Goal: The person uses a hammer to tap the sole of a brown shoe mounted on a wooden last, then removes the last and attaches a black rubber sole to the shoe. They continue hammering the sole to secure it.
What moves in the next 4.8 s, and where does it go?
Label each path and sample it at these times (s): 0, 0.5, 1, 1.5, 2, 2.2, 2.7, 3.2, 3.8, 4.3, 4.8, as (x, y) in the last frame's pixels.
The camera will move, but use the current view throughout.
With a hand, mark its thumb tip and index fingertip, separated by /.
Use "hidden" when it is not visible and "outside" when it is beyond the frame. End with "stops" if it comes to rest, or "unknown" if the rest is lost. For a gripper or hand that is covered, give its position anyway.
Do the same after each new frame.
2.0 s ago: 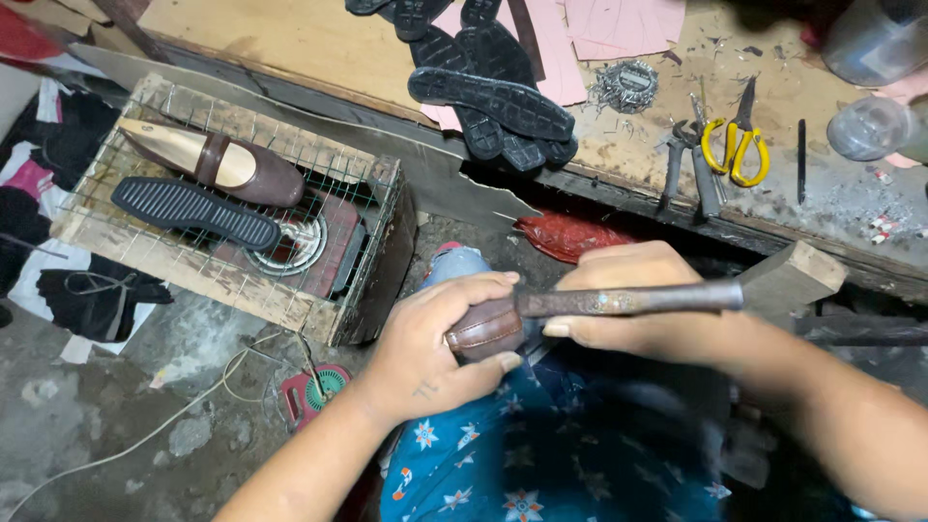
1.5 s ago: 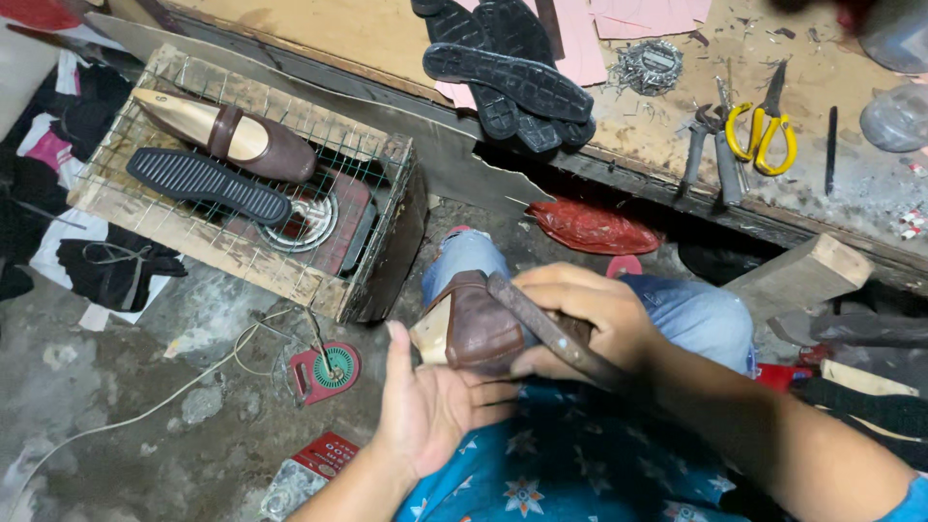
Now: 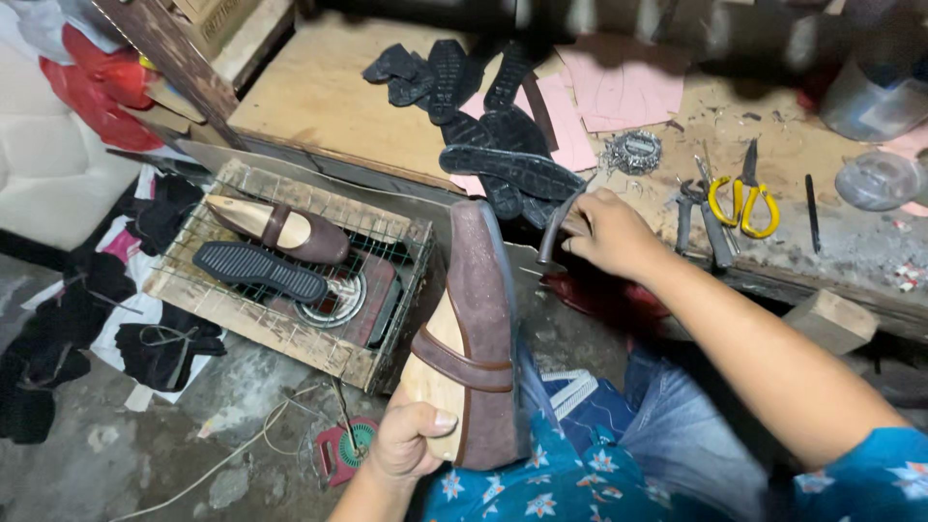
hammer with wooden handle: (570, 225) (589, 184) (593, 184) (593, 184) (593, 184) (593, 184) (584, 182) (645, 192) (699, 356) (689, 346) (681, 350)
brown shoe on last with black sole: (467, 341) (455, 317) (504, 319) (502, 330) (493, 336) (486, 325) (482, 277) (521, 284) (552, 306) stops
left hand: (445, 420)/(470, 330) (435, 396)/(443, 309) (475, 404)/(468, 309) (474, 400)/(462, 312) (537, 381)/(467, 278) (526, 333)/(481, 278) (522, 276)/(484, 241) (554, 287)/(525, 245) (585, 318)/(568, 269) (584, 325)/(571, 276) (586, 314)/(568, 270)
right hand: (567, 244)/(571, 213) (544, 187)/(544, 163) (533, 331)/(548, 248) (533, 344)/(545, 266) (515, 345)/(501, 306) (540, 314)/(525, 289) (584, 198)/(583, 167) (620, 228)/(649, 191) (632, 366)/(671, 349) (615, 357)/(658, 344) (622, 352)/(644, 338)

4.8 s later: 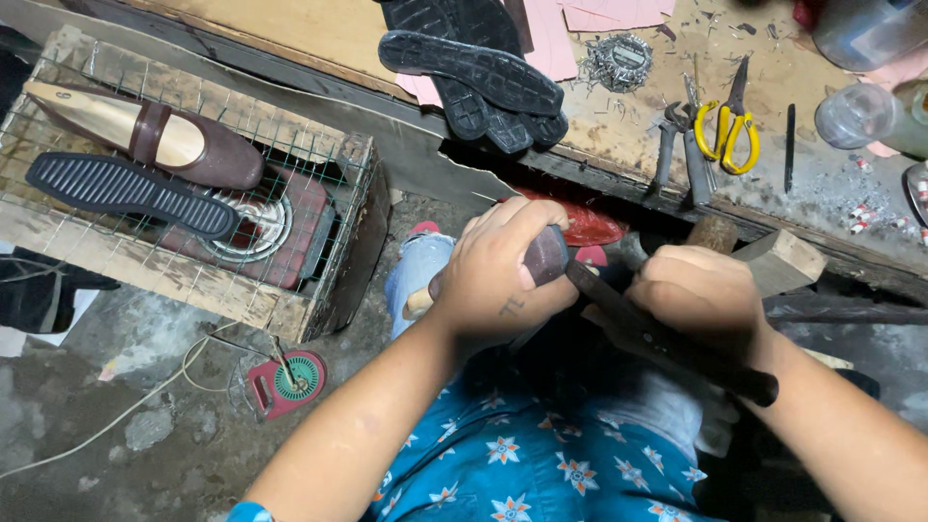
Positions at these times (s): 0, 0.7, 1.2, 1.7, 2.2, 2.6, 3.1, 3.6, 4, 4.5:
hammer with wooden handle: (682, 319) (677, 347) (671, 336) (664, 278) (594, 151) (527, 68) (555, 94) stops
brown shoe on last with black sole: (536, 261) (545, 279) (529, 273) (529, 259) (493, 290) (505, 279) (441, 265) (508, 255) (549, 234) (525, 243)
left hand: (577, 276)/(559, 220) (577, 299)/(563, 244) (559, 293)/(542, 235) (560, 282)/(538, 219) (530, 304)/(496, 240) (545, 292)/(500, 241) (429, 214)/(404, 174) (407, 197)/(432, 189) (432, 226)/(444, 193) (477, 214)/(496, 185)
right hand: (613, 317)/(643, 306) (620, 343)/(636, 333) (599, 339)/(639, 336) (585, 314)/(605, 316) (581, 169)/(597, 135) (502, 82)/(509, 43) (525, 349)/(503, 253) (595, 336)/(608, 267) (658, 307)/(609, 233) (613, 344)/(608, 226)

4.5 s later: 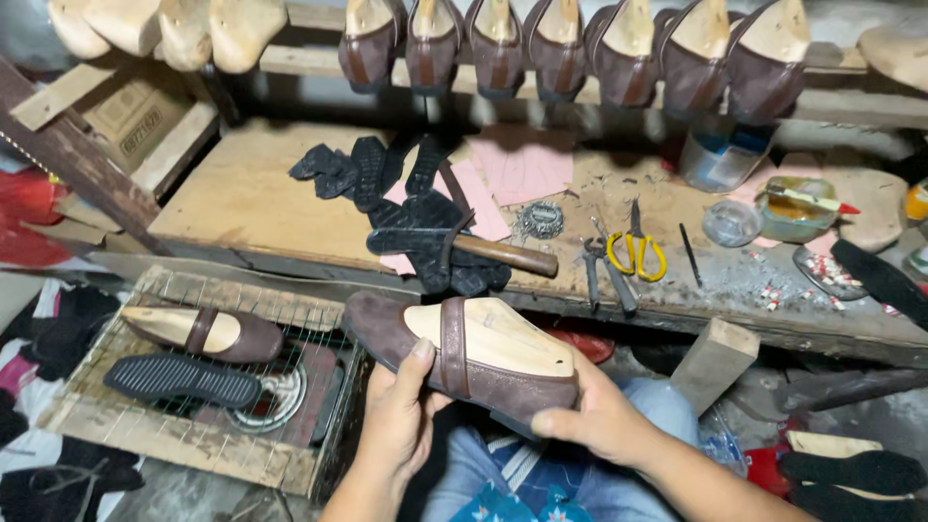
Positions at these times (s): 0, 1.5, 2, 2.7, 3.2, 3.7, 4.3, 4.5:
brown strap shoe on last, pink underside: hidden hidden hidden (473, 135) (387, 367) (432, 360) (397, 357) (392, 356)
left hand: (423, 340)/(441, 319) (428, 330)/(427, 295) (374, 119)/(353, 38) (276, 186)/(326, 144) (336, 355)/(335, 321) (336, 347)/(361, 316) (286, 335)/(311, 315) (281, 337)/(308, 315)

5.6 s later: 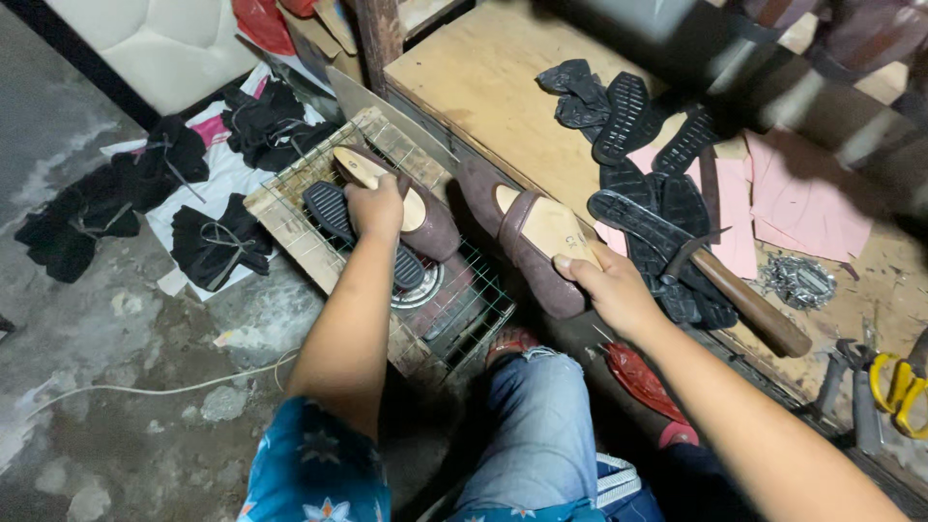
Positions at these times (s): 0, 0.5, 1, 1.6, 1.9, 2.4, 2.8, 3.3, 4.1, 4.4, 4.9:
brown strap shoe on last, pink underside: (400, 203) (289, 313) (370, 349) (552, 388) (572, 398) (523, 357) (508, 358) (542, 374) (605, 432) (598, 432) (612, 418)
brown strap shoe on last, pink underside: (531, 236) (409, 192) (402, 202) stops
left hand: (385, 159)/(358, 164) (232, 299)/(274, 275) (349, 321)/(387, 296) (531, 383)/(555, 331) (583, 402)/(601, 353) (499, 308)/(515, 284) (474, 301)/(491, 282) (544, 335)/(561, 309) (629, 443)/(636, 400) (622, 430)/(628, 402) (584, 376)/(585, 346)
right hand: (563, 264)/(559, 258) (425, 217)/(432, 188) (442, 269)/(436, 203) (553, 458)/(595, 392) (562, 467)/(611, 400) (612, 415)/(585, 400) (592, 440)/(576, 404) (602, 449)/(597, 403) (649, 443)/(629, 375) (638, 436)/(627, 372) (632, 483)/(660, 384)

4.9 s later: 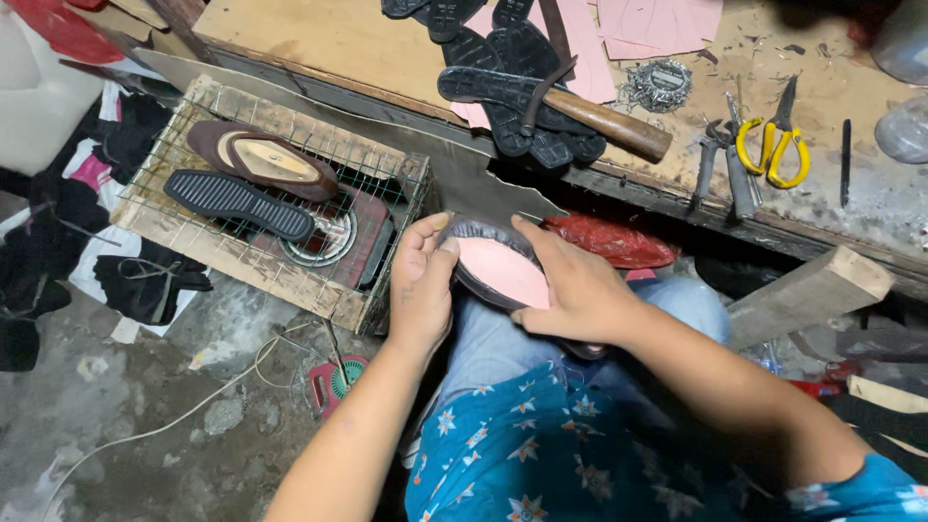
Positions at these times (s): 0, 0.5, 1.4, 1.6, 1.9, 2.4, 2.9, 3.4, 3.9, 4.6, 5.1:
brown strap shoe on last, pink underside: (510, 276) (542, 315) (544, 301) (547, 300) (561, 303) stops
black ribbed rubber sole: (238, 204) (238, 204) (238, 204) (238, 204) (238, 204) (238, 204) (238, 204) (238, 204) (232, 202) (452, 329) (472, 356)
black ribbed rubber sole: (448, 15) (448, 15) (448, 15) (448, 15) outside (502, 98) (488, 162) (493, 190) (453, 170) (478, 132) (396, 270)
left hand: (451, 244)/(447, 217) (498, 277)/(495, 254) (471, 56)/(454, 37) (466, 25)/outside outside (513, 183)/(492, 145) (472, 161)/(479, 129) (465, 198)/(474, 166) (307, 224)/(265, 201) (361, 322)/(389, 339) (341, 258)/(363, 234)
right hand: (525, 319)/(522, 223) (555, 365)/(537, 269) (576, 345)/(571, 256) (577, 323)/(578, 251) (583, 232)/(579, 190) (547, 108)/(538, 78) (528, 162)/(511, 133) (498, 166)/(488, 137) (458, 137)/(446, 117) (496, 100)/(488, 80) (459, 299)/(431, 274)

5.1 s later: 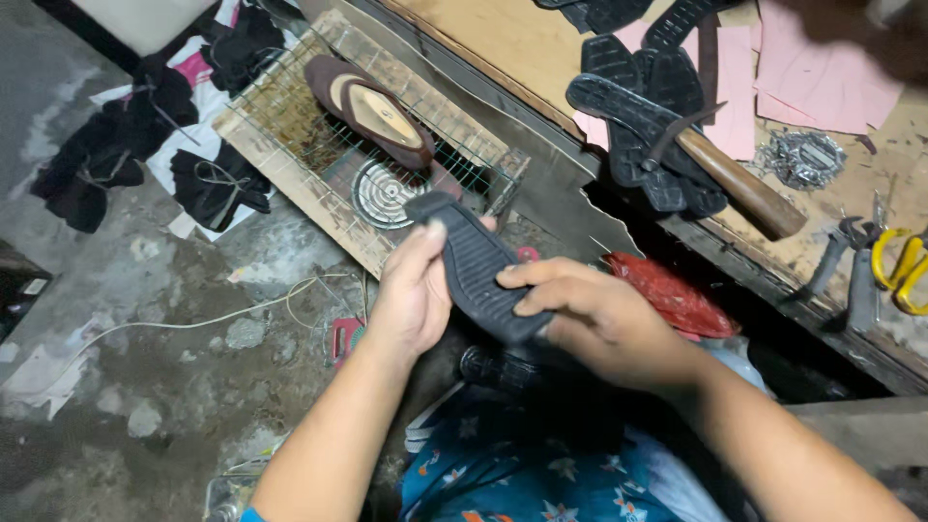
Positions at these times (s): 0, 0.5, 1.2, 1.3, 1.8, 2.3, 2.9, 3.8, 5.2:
brown strap shoe on last, pink underside: (618, 350) (618, 350) (610, 346) (611, 347) (605, 338) (628, 342) (547, 249) (567, 268) (557, 274)
black ribbed rubber sole: (525, 377) (525, 377) (525, 377) (525, 377) (525, 377) (561, 423) (687, 301) (633, 347) (588, 325)
black ribbed rubber sole: (478, 270) (324, 150) (329, 146) (326, 144) (339, 154) stops
left hand: (431, 241)/(456, 223) (329, 127)/(305, 112) (325, 116)/(298, 97) (324, 116)/(305, 108) (460, 249)/(460, 238) (596, 288)/(585, 279) (554, 215)/(553, 184) (575, 247)/(597, 193) (579, 285)/(586, 228)
right hand: (546, 328)/(528, 294) (595, 338)/(596, 291) (598, 350)/(598, 304) (598, 354)/(600, 301) (586, 371)/(594, 316) (546, 437)/(551, 400) (714, 334)/(698, 309) (640, 348)/(643, 315) (591, 320)/(592, 296)

